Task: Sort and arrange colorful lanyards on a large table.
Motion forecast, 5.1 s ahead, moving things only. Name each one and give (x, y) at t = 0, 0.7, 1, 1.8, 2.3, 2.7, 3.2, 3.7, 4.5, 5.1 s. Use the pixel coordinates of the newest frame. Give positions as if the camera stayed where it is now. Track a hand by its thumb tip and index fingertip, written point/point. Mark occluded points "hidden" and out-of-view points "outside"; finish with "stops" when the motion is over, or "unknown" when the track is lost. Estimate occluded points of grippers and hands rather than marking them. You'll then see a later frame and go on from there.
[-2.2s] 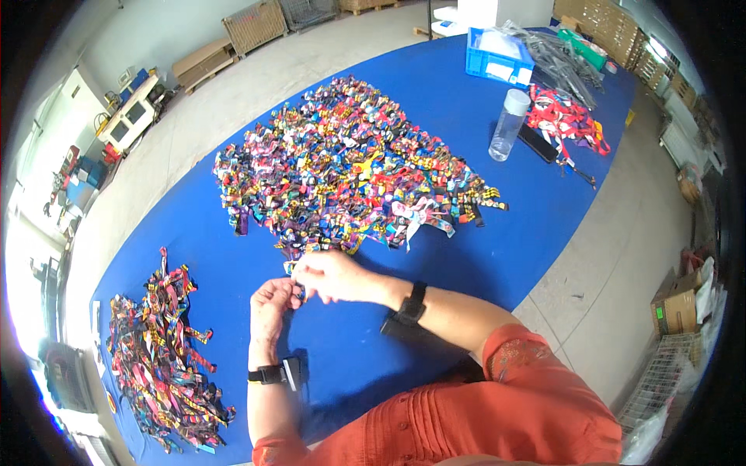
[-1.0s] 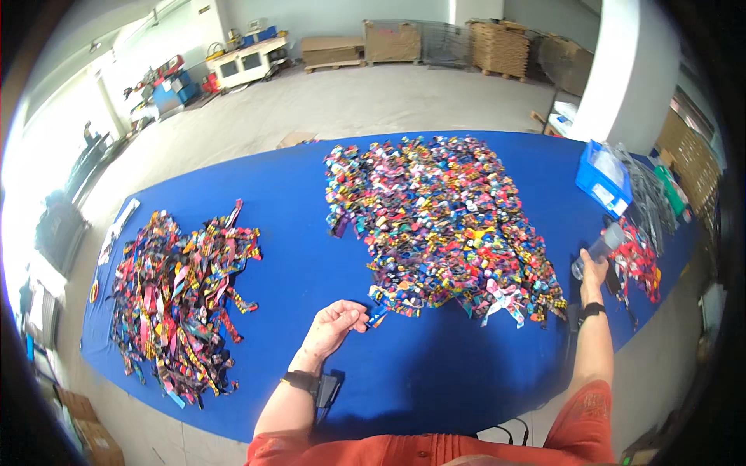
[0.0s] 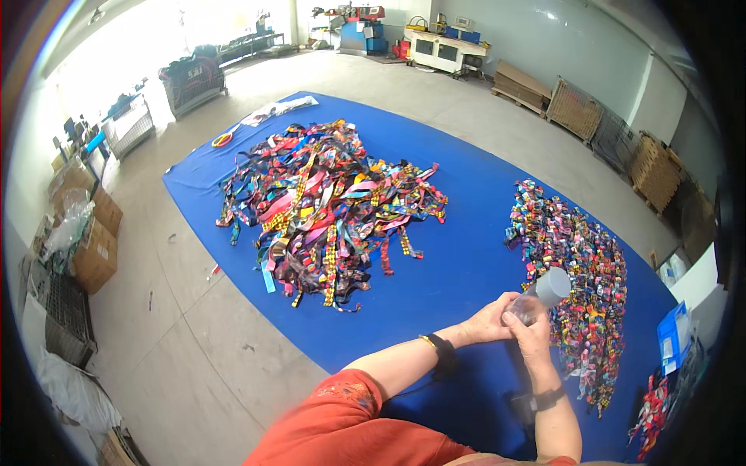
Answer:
clear plastic water bottle: (530, 305) (530, 302) (533, 307) (530, 299) (524, 282) (535, 295) (601, 327) (646, 374) hidden hidden
gray bottle cap: (552, 285) (559, 293) (563, 299) (528, 359) (494, 379) (511, 374) (513, 377) hidden hidden hidden
left hand: (521, 333)/(524, 296) (511, 320)/(513, 293) (511, 325)/(515, 296) (512, 328)/(513, 302) (512, 313)/(506, 286) (519, 313)/(518, 276) (568, 312)/(582, 250) (601, 327)/(634, 270) (645, 340)/(696, 284) unknown
right hand: (509, 316)/(522, 299) (562, 290)/(570, 282) (562, 303)/(575, 281) (538, 355)/(524, 341) (489, 377)/(476, 368) (499, 371)/(481, 364) (508, 369)/(485, 360) (505, 366)/(483, 355) stops

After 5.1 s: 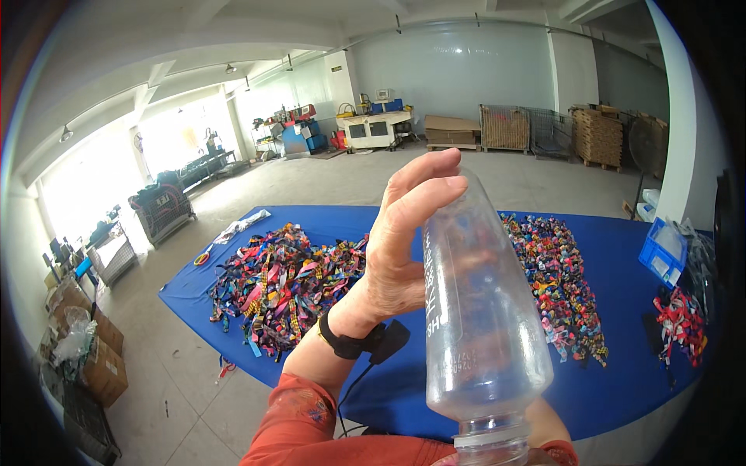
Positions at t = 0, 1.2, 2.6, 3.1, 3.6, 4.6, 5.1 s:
clear plastic water bottle: (480, 309) (477, 307) (475, 288) (483, 300) (478, 305) (470, 305) (481, 302)
gray bottle cap: hidden hidden (468, 353) (512, 269) (494, 278) (483, 277) (500, 276)
left hand: (484, 257)/(462, 179) (479, 246)/(444, 167) (469, 318)/(463, 285) (476, 336)/(475, 314) (474, 339)/(476, 317) (472, 337)/(471, 314) (469, 334)/(464, 306)
right hand: (457, 355)/(440, 358) (457, 355)/(441, 357) (474, 350)/(462, 341) (512, 278)/(519, 249) (490, 288)/(497, 260) (483, 287)/(494, 254) (478, 306)/(484, 289)

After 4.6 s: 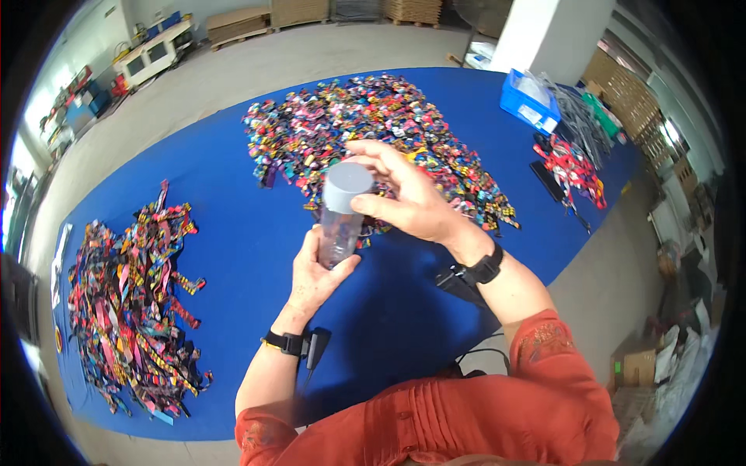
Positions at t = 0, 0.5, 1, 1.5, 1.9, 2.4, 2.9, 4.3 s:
clear plastic water bottle: (340, 228) (355, 215) (515, 150) (524, 162) (530, 162) (509, 156) (480, 151) (519, 147)
gray bottle cap: (349, 188) (370, 168) (532, 128) (540, 141) (548, 140) (509, 127) (458, 136) (534, 124)
left hand: (360, 262)/(341, 232) (353, 259)/(326, 225) (302, 239)/(297, 232) (299, 245)/(294, 236) (307, 242)/(301, 234) (306, 244)/(300, 237) stops
right hand: (356, 205)/(351, 145) (357, 230)/(349, 199) (503, 144)/(522, 140) (515, 155)/(533, 154) (529, 154)/(537, 155) (504, 166)/(530, 164) (494, 168)/(503, 155) (499, 157)/(515, 151)

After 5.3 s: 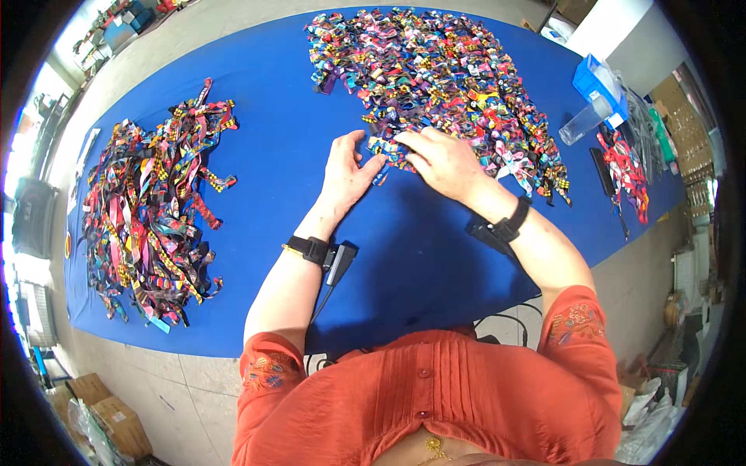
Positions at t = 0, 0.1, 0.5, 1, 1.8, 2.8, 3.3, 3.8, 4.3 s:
blue patterned lanyard strip: (384, 162) (381, 160) (384, 155) (386, 155) (391, 158) (400, 150) (400, 143) (407, 139) (402, 157)
left hand: (382, 158)/(362, 132) (382, 159)/(363, 133) (386, 164)/(374, 148) (383, 161)/(373, 152) (384, 159)/(382, 151) (385, 148)/(383, 139) (387, 145)/(386, 137) (382, 140)/(370, 122) (434, 189)/(426, 194)
right hand: (412, 155)/(404, 137) (405, 155)/(395, 141) (408, 158)/(407, 152) (408, 152)/(409, 147) (412, 156)/(410, 141) (416, 150)/(419, 144) (416, 139)/(419, 132) (438, 166)/(438, 147) (416, 252)/(422, 249)

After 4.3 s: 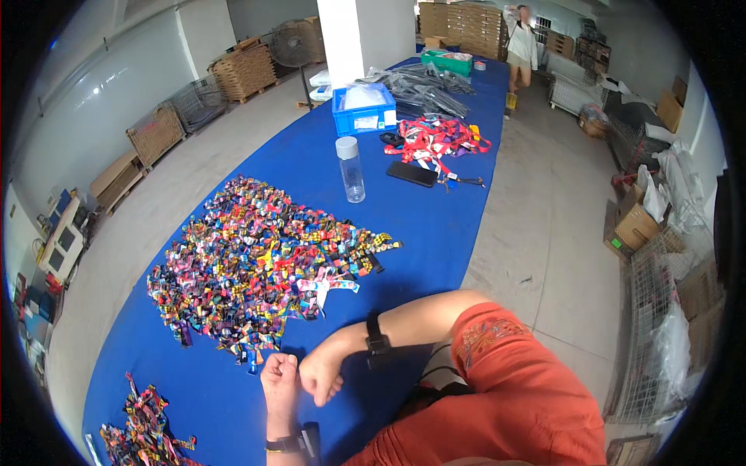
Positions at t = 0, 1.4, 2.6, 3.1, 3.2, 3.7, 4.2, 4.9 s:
left hand: (292, 357)/(292, 363) (276, 381)/(284, 386) (261, 369)/(282, 397) stops
right hand: (321, 403)/(329, 394) (318, 443)/(324, 443) (324, 439)/(330, 436) (321, 440)/(335, 434) (323, 440)/(336, 434) (323, 441)/(335, 434) (323, 442)/(334, 435) (324, 444)/(332, 441)

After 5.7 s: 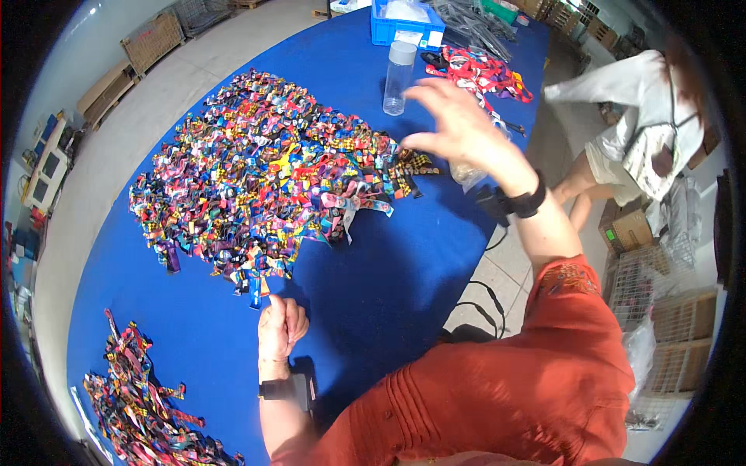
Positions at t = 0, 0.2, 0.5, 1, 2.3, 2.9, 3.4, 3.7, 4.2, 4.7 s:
clear plastic bag with food: (467, 174) (467, 174) (476, 168) (419, 178) (278, 300) (267, 305) (268, 300) (251, 308) (223, 314) (240, 312)
left hand: (269, 289)/(287, 325) (273, 282)/(290, 318) (271, 286)/(289, 320) (287, 299)/(304, 290) (277, 315)/(266, 284) (276, 324)/(254, 292) (272, 322)/(259, 289) (262, 321)/(262, 290) (266, 327)/(253, 307) (259, 330)/(245, 303)
right hand: (414, 143)/(414, 99) (480, 155)/(478, 116) (481, 149)/(479, 141) (418, 147)/(412, 143) (310, 325)/(274, 290) (282, 311)/(267, 298) (280, 277)/(275, 282) (256, 283)/(249, 284) (253, 334)/(223, 331) (258, 317)/(254, 309)

